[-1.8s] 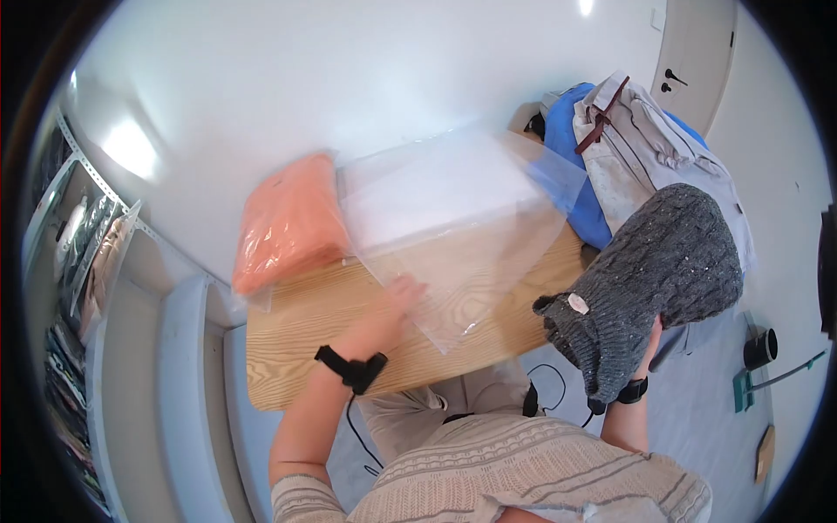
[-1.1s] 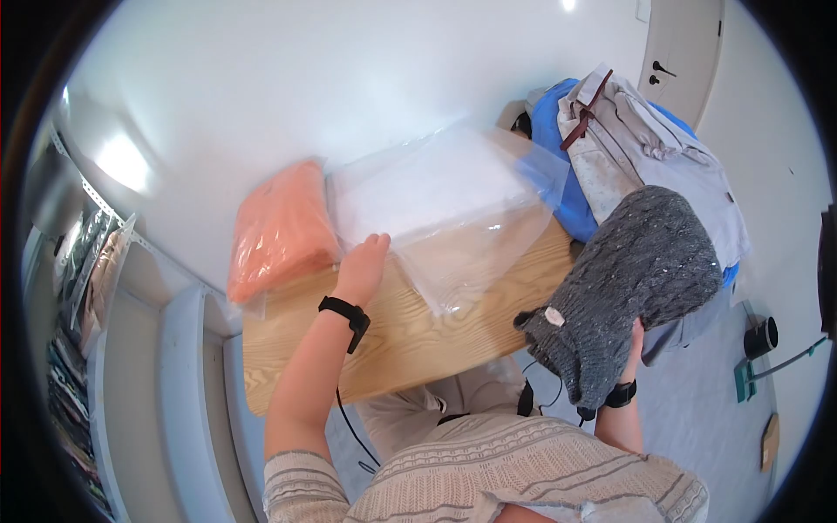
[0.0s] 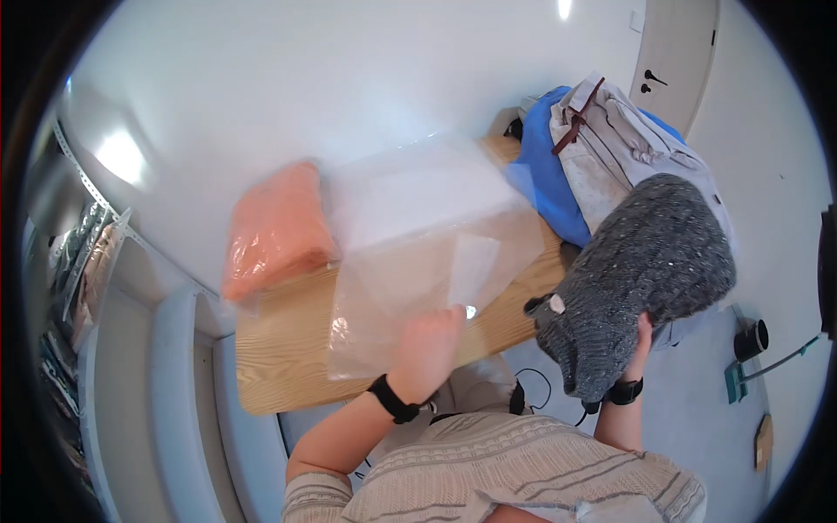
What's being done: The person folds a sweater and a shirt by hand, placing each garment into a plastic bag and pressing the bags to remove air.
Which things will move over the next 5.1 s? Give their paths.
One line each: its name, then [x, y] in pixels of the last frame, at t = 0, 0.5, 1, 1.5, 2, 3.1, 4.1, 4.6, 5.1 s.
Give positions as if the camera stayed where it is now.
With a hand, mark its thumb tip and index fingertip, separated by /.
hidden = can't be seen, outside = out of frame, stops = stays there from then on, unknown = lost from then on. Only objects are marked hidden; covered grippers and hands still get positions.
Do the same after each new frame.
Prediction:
gray knit sweater: [634, 275] [702, 300] [694, 301] [691, 294] [618, 284] [523, 340] [507, 265] [473, 208] [442, 204]
clear plastic zip bag: [429, 261] [461, 279] [463, 277] [461, 278] [445, 290] [449, 268] [456, 259] [462, 247] [452, 254]
left hand: [456, 332]/[452, 323] [456, 350]/[456, 321] [442, 371]/[451, 344] [414, 370]/[423, 357] [426, 347]/[442, 331] [436, 334]/[481, 288] [509, 356]/[556, 323] [492, 352]/[540, 316] [473, 408]/[518, 387]
right hand: [643, 314]/[616, 297] [711, 335]/[688, 309] [705, 335]/[680, 310] [704, 334]/[678, 309] [627, 355]/[628, 322] [548, 368]/[546, 308] [537, 289]/[529, 266] [497, 233]/[526, 195] [450, 202]/[486, 177]

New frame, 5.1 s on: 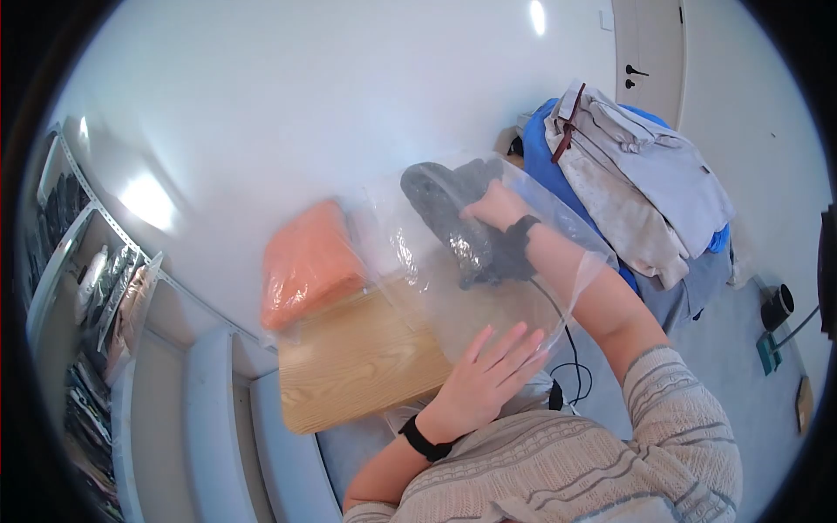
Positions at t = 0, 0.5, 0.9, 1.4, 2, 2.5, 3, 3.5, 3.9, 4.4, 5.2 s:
gray knit sweater: [458, 220] [471, 231] [485, 243] [488, 248] [488, 243] [492, 254] [503, 250] [511, 246] [506, 238] [493, 228] [505, 264]
clear plastic zip bag: [471, 248] [477, 260] [486, 270] [497, 280] [503, 276] [500, 283] [506, 284] [517, 278] [521, 279] [513, 272] [505, 290]
left hand: [507, 381]/[543, 352] [513, 378]/[545, 338] [543, 371]/[561, 335] [469, 338]/[459, 308] [459, 344]/[456, 324] [396, 257]/[395, 261] [407, 238]/[409, 245] [421, 288]/[419, 308] [469, 352]/[465, 366] [437, 347]/[443, 355] [414, 329]/[416, 323]
right hand: [465, 216]/[492, 192] [472, 220]/[483, 199] [474, 217]/[495, 217] [517, 228]/[520, 229] [524, 232]/[528, 241] [531, 258]/[518, 258] [538, 263]/[521, 261] [546, 257]/[527, 255] [503, 266]/[484, 265] [490, 261]/[479, 263] [559, 271]/[548, 271]

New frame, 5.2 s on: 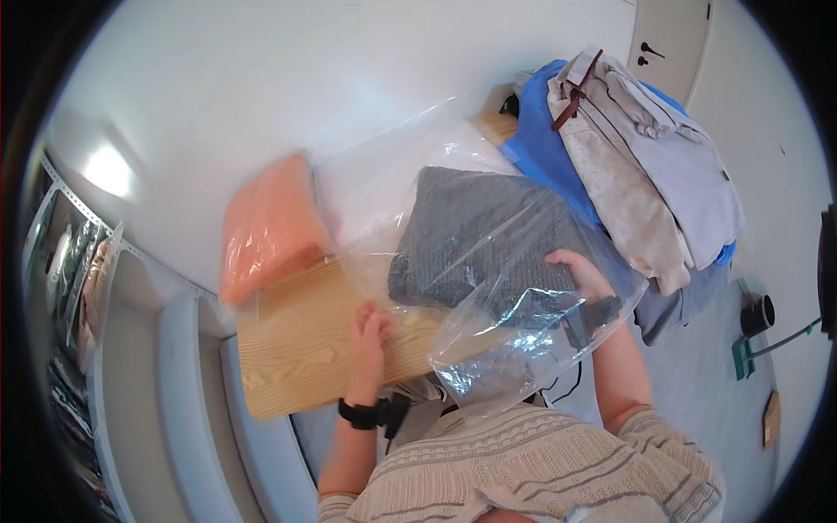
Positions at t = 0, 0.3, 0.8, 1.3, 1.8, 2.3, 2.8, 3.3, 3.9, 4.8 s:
gray knit sweater: [487, 245] [485, 238] [489, 257] [482, 249] [475, 248] [460, 231] [429, 213] [426, 212] [420, 215] [430, 245]
clear plastic zip bag: [484, 275] [484, 270] [481, 271] [480, 264] [481, 283] [467, 271] [443, 253] [441, 254] [453, 267] [449, 303]
left hand: [375, 315]/[378, 307] [358, 265]/[363, 254] [354, 217]/[347, 206] [428, 350]/[410, 315] [429, 365]/[414, 336] [428, 370]/[430, 350] [430, 369]/[433, 355] [416, 363]/[415, 350] [396, 354]/[409, 351] [354, 411]/[363, 417]
right hand: [549, 261]/[536, 257] [546, 265]/[536, 248] [556, 246]/[543, 231] [584, 266]/[587, 260] [576, 274]/[560, 271] [516, 249]/[504, 269] [474, 223]/[469, 235] [475, 222]/[467, 230] [617, 290]/[594, 288] [591, 331]/[589, 328]

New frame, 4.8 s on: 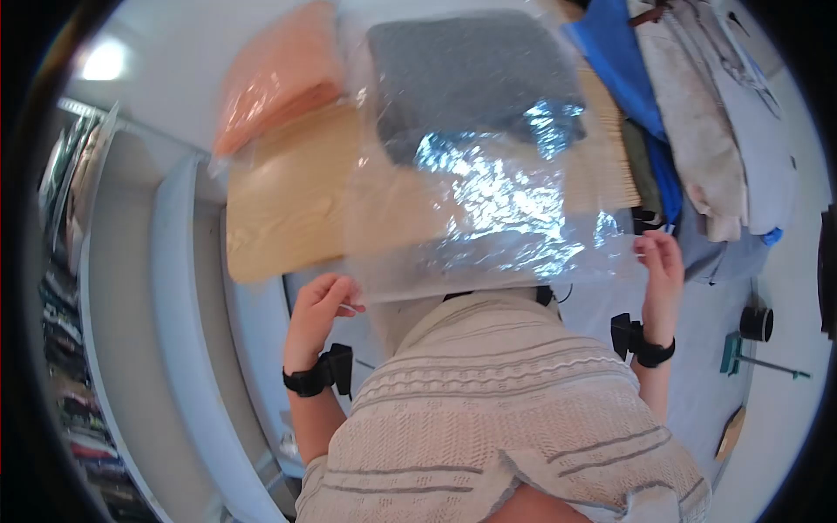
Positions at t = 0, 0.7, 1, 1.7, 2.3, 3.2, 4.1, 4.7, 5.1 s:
gray knit sweater: [471, 85] [478, 86] [482, 86] [482, 79] [481, 81] [460, 62] [478, 85] [477, 86] [470, 79]
clear plastic zip bag: [481, 157] [486, 158] [489, 157] [485, 144] [485, 139] outside [485, 119] [481, 88] [479, 79]
left hand: [343, 276]/[353, 285] [345, 281]/[350, 306] [323, 279]/[323, 305] [326, 214]/[343, 174] [346, 194]/[353, 155] unknown
right hand: [635, 243]/[633, 239] [386, 309]/[374, 297] [507, 271]/[506, 259] [606, 220]/[625, 177] [621, 195]/[629, 150] unknown

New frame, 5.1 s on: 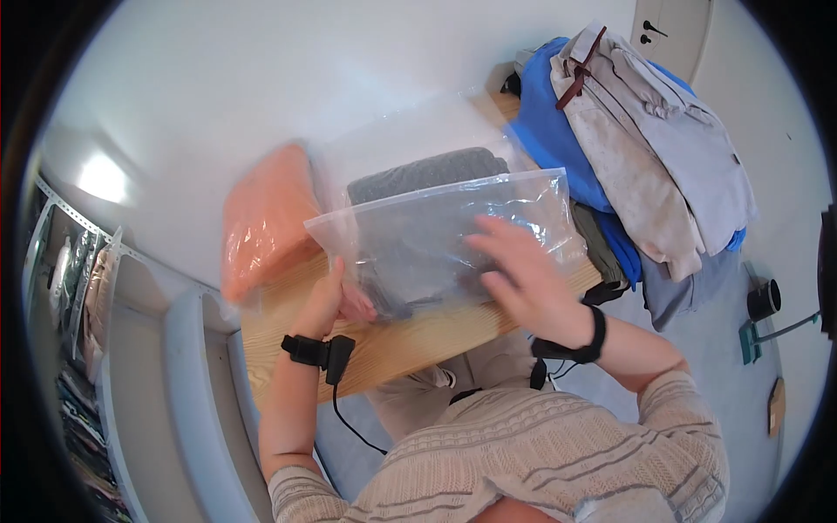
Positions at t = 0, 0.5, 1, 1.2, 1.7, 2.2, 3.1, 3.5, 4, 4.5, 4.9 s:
clear plastic zip bag: [438, 230] [435, 230] [434, 223] [435, 224] [441, 223] [433, 213] [438, 217] [436, 216] [443, 216] stops
left hand: [337, 254]/[366, 304] [417, 269]/[411, 219] [424, 273]/[420, 231] unknown
right hand: [496, 276]/[484, 234] [439, 250]/[428, 220] [459, 246]/[445, 217] [459, 244]/[446, 219] [475, 258]/[460, 223] [461, 252]/[448, 218] [498, 211]/[484, 185] [478, 169]/[480, 165] [563, 160]/[561, 162] [557, 216]/[560, 210] [557, 227]/[563, 213]

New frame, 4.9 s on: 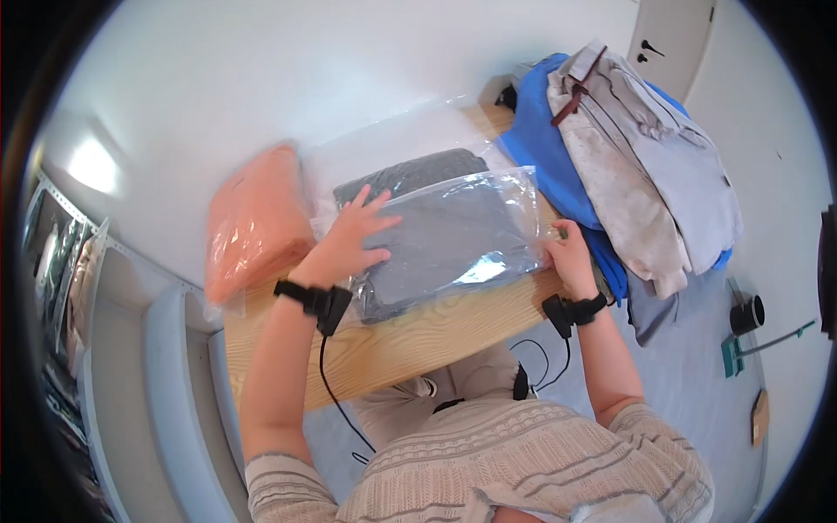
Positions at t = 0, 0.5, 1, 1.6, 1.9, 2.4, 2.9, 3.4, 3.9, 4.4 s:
gray knit sweater: [425, 230] [422, 229] [418, 181] [420, 282] [415, 279] [406, 267] [419, 298] [413, 304] [283, 246] [225, 206]
clear plastic zip bag: [434, 230] [429, 229] [421, 185] [420, 274] [418, 273] [406, 264] [419, 295] [412, 301] [282, 246] [225, 210]
left hand: [386, 267]/[400, 221] [373, 322]/[373, 265] [307, 198]/[309, 177] [278, 245]/[277, 232] [297, 299]/[260, 249] [351, 325]/[313, 277] [328, 320]/[329, 312] [346, 319]/[363, 313] [202, 312]/[225, 281] [220, 232]/[231, 226]
right hand: [545, 243]/[552, 228] [543, 250]/[542, 236] [532, 149]/[535, 142] [555, 198]/[546, 180] [522, 311]/[518, 239] [501, 283]/[505, 244] [517, 306]/[518, 264] [511, 302]/[517, 276] [463, 158]/[436, 145] [510, 238]/[488, 235]

